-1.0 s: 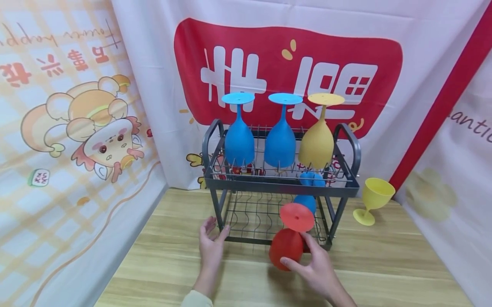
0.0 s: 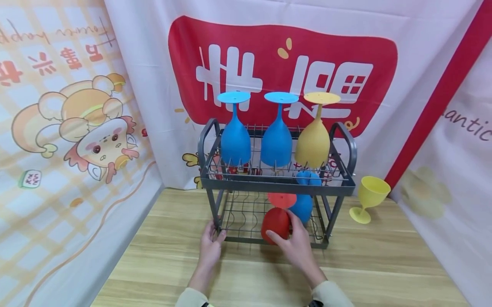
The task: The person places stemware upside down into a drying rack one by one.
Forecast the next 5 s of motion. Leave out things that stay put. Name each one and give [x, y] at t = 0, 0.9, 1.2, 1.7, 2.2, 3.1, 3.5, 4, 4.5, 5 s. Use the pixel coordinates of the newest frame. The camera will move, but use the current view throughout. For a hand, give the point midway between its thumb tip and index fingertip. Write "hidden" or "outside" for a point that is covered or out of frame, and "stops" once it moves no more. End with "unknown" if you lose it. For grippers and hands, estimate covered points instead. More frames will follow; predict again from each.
red plastic goblet: [277, 221] [270, 202] stops
right hand: [272, 218] [266, 203] [267, 203] [268, 203] [272, 206] [312, 236] [349, 224] [372, 206] [377, 201] [368, 194]

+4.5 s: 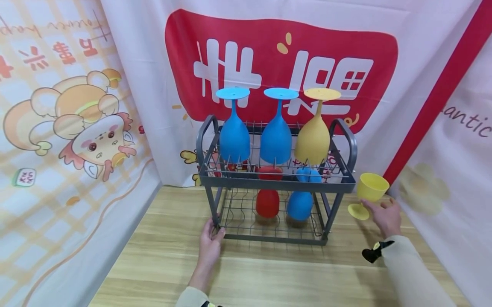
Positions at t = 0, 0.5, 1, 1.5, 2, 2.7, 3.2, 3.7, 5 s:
yellow plastic goblet: [369, 193] [369, 192] [370, 192] [371, 205] [369, 218] [361, 236] [353, 242] [336, 236] [270, 223]
right hand: [375, 198] [366, 191] [367, 188] [370, 198] [367, 213] [356, 233] [348, 240] [329, 234] [274, 229]

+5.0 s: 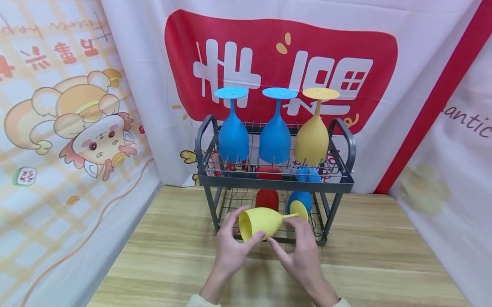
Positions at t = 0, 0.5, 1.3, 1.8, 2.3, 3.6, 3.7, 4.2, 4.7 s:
yellow plastic goblet: [268, 223] [277, 224] [276, 236] [279, 234] [276, 236] [242, 203] [241, 202] [238, 198] [238, 198]
left hand: [254, 218] [257, 225] [270, 242] [237, 227] [209, 219] [216, 220] stops
right hand: [272, 229] [274, 228] [270, 237] [273, 234] [272, 234] [238, 204] stops

